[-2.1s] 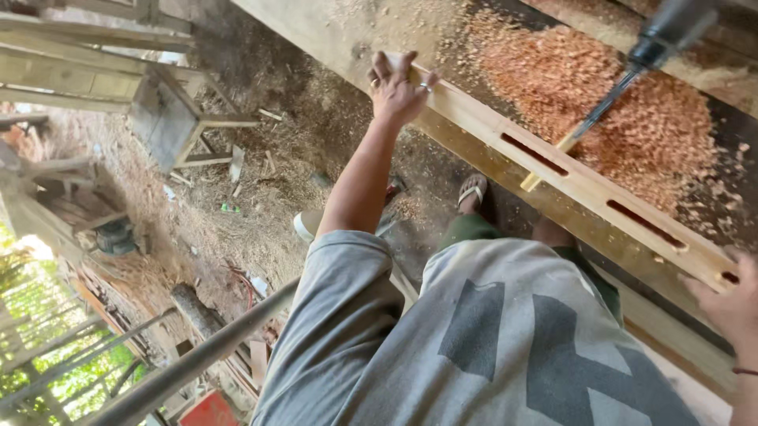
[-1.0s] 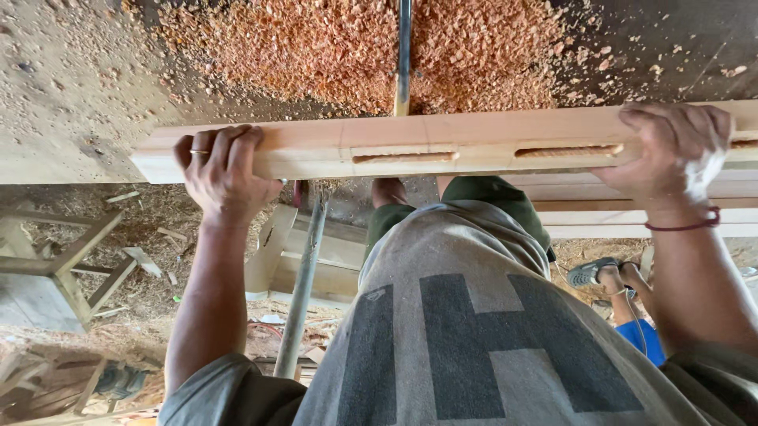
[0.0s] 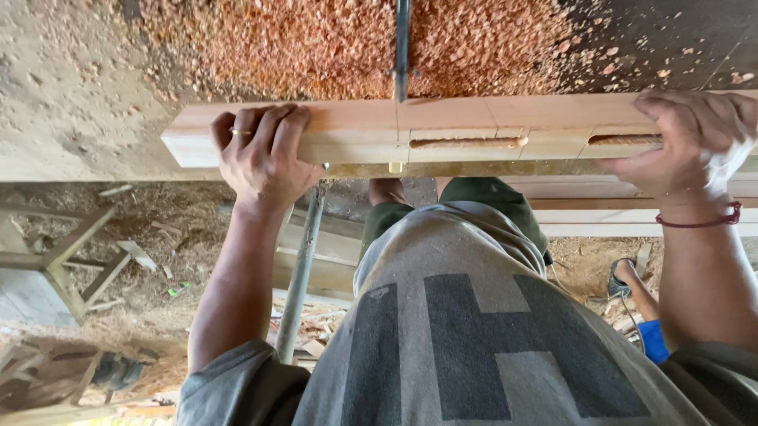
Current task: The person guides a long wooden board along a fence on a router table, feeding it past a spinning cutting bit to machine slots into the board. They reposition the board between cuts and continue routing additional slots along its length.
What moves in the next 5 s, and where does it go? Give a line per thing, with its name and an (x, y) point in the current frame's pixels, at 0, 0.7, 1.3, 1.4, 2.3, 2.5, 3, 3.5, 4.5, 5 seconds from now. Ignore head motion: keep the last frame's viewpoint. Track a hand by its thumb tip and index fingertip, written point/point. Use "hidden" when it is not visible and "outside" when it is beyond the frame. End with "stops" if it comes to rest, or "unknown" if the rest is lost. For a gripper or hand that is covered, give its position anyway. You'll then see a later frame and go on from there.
long slotted wooden board: (500, 129) (500, 125) (503, 118) (504, 115) (507, 134) (488, 134) (457, 140) (455, 132) (455, 130) (454, 125)
left hand: (297, 136)/(301, 113) (295, 116)/(302, 108) (294, 104)/(299, 98) (294, 104)/(298, 95) (296, 142)/(296, 131) (263, 129)/(270, 129) (228, 145)/(229, 141) (225, 134)/(224, 126) (222, 126)/(223, 124) (220, 117)/(221, 121)
right hand: (598, 141)/(647, 119) (592, 145)/(651, 110) (612, 136)/(657, 113) (627, 123)/(654, 105) (605, 128)/(638, 113) (636, 125)/(655, 119) (587, 130)/(614, 123) (591, 125)/(620, 117) (600, 124)/(623, 119) (590, 130)/(627, 114)

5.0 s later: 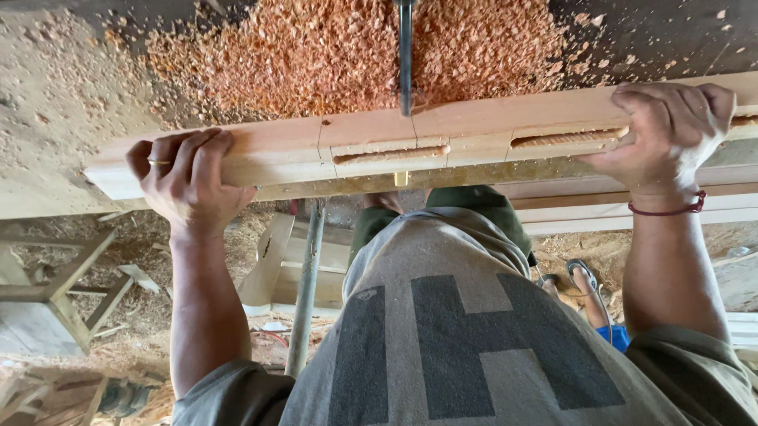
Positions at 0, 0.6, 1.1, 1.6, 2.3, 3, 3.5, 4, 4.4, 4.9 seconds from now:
long slotted wooden board: (456, 134) (456, 116) (450, 106) (488, 140) (503, 133) (503, 133) (505, 128) (510, 117) (509, 110) (499, 139)
left hand: (224, 139)/(226, 143) (227, 123)/(209, 124) (200, 135)/(201, 121) (265, 155)/(271, 150) (263, 152)/(270, 146) (270, 146)/(272, 141) (296, 143)/(271, 137) (266, 113)/(266, 116) (255, 119)/(257, 113) (268, 156)/(267, 150)
right hand: (589, 131)/(624, 114) (604, 107)/(631, 96) (574, 123)/(627, 89) (577, 133)/(623, 110) (557, 128)/(590, 106) (558, 124)/(593, 111) (592, 115)/(596, 111) (592, 109)/(604, 98) (560, 113)/(604, 95) (555, 132)/(586, 119)

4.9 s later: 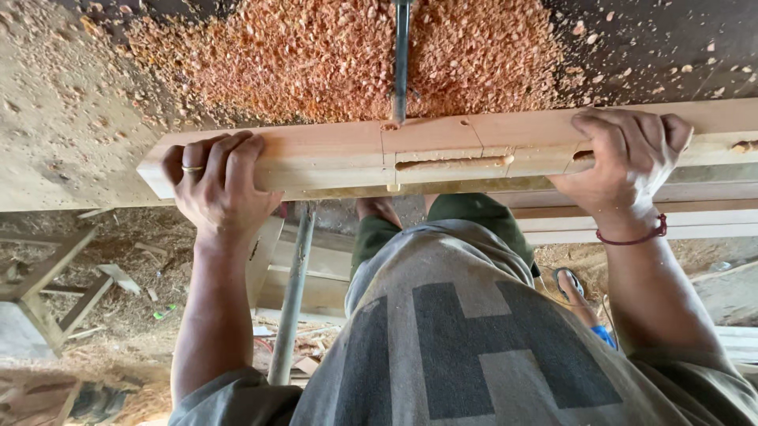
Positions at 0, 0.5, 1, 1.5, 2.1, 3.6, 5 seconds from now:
long slotted wooden board: (494, 146) (494, 145) (491, 144) (495, 135) (496, 118) (485, 147) (485, 150)
left hand: (256, 155)/(255, 149) (260, 144)/(256, 140) (259, 139)/(253, 137) (257, 124)/(251, 130) (235, 113)/(240, 110) (255, 142)/(246, 146) (253, 159)/(244, 151)
right hand: (550, 141)/(581, 128) (560, 134)/(581, 125) (569, 127)/(576, 127) (575, 130)/(583, 123) (565, 119)/(591, 105) (570, 133)/(571, 136) (564, 135)/(576, 129)

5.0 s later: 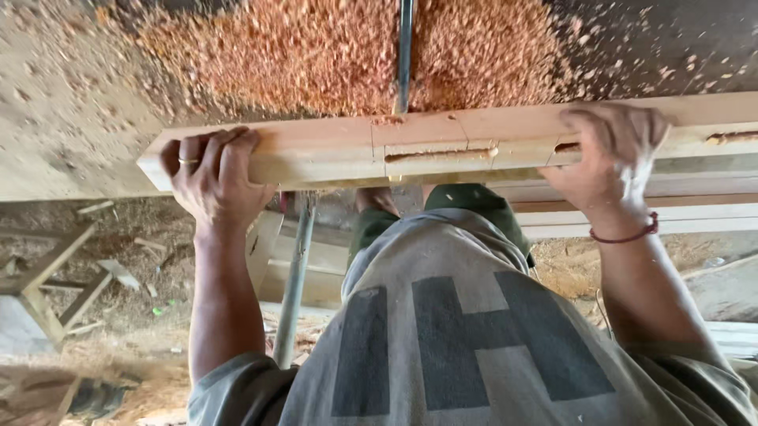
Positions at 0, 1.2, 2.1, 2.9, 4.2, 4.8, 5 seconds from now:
long slotted wooden board: (483, 140) (479, 135) (485, 119) (479, 134) (473, 139) (475, 133) (475, 128)
left hand: (258, 149)/(249, 140) (243, 134)/(242, 139) (235, 105)/(235, 106) (238, 138)/(238, 141) (235, 138)/(234, 137) (227, 122)/(230, 127) (228, 117)/(227, 118)
right hand: (560, 126)/(571, 120) (563, 128)/(585, 119) (583, 116)/(596, 107) (551, 135)/(592, 115) (560, 132)/(585, 122) (578, 130)/(592, 120) (584, 123)/(594, 116)

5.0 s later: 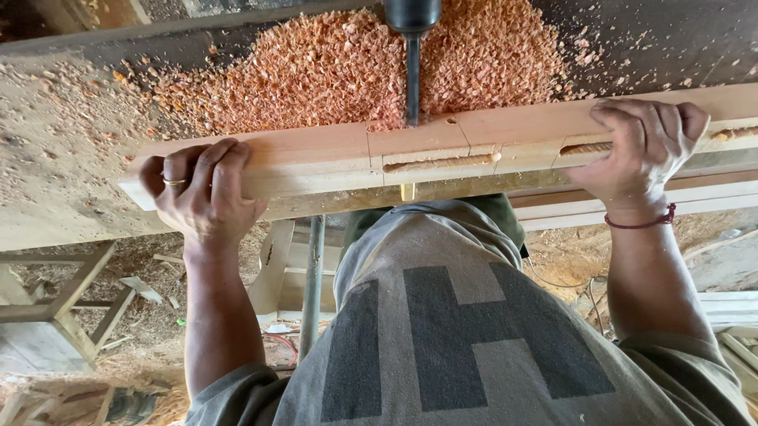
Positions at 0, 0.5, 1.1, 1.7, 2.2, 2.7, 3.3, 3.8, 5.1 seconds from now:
long slotted wooden board: (482, 143) (481, 133) (475, 159) (473, 155) (473, 153) (475, 144) (471, 149) (465, 159) (464, 150)
left hand: (240, 151)/(239, 153) (234, 146)/(226, 142) (239, 182)/(243, 183) (237, 177)/(235, 173) (236, 169)/(234, 170) (246, 155)/(229, 157) (240, 175)/(230, 164) (232, 181)/(230, 185) (224, 167)/(222, 166)
right hand: (590, 127)/(600, 120) (576, 125)/(604, 111) (592, 140)/(610, 132) (566, 155)/(612, 128) (595, 132)/(610, 131) (594, 127)/(614, 120) (563, 139)/(605, 121) (564, 147)/(598, 130) (597, 128)/(607, 126)

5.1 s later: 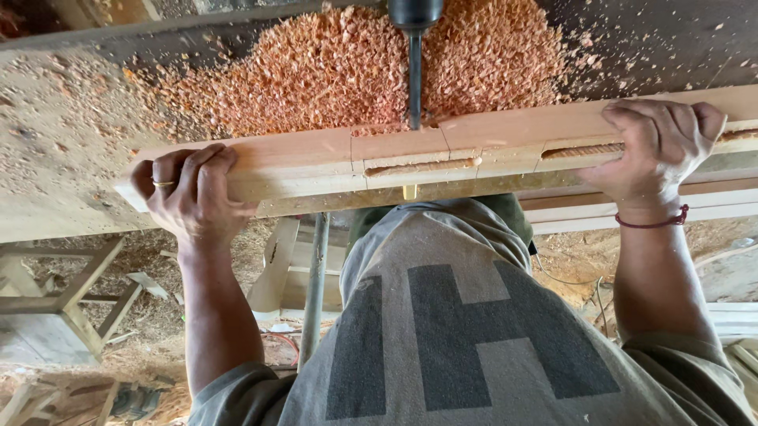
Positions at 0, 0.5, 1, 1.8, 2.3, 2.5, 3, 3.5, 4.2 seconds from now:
left hand: (230, 161)/(227, 160) (218, 141)/(213, 141) (233, 184)/(227, 173) (228, 187)/(224, 179) (227, 172)/(222, 176) (228, 169)/(221, 171) (239, 172)/(223, 173) (229, 166)/(217, 168) (219, 154)/(210, 153)
right hand: (603, 127)/(614, 124) (584, 119)/(611, 105) (559, 139)/(597, 125) (568, 142)/(594, 130) (574, 135)/(596, 127) (580, 129)/(595, 124) (587, 126)/(597, 121) (589, 119)/(599, 121) (600, 115)/(605, 112)

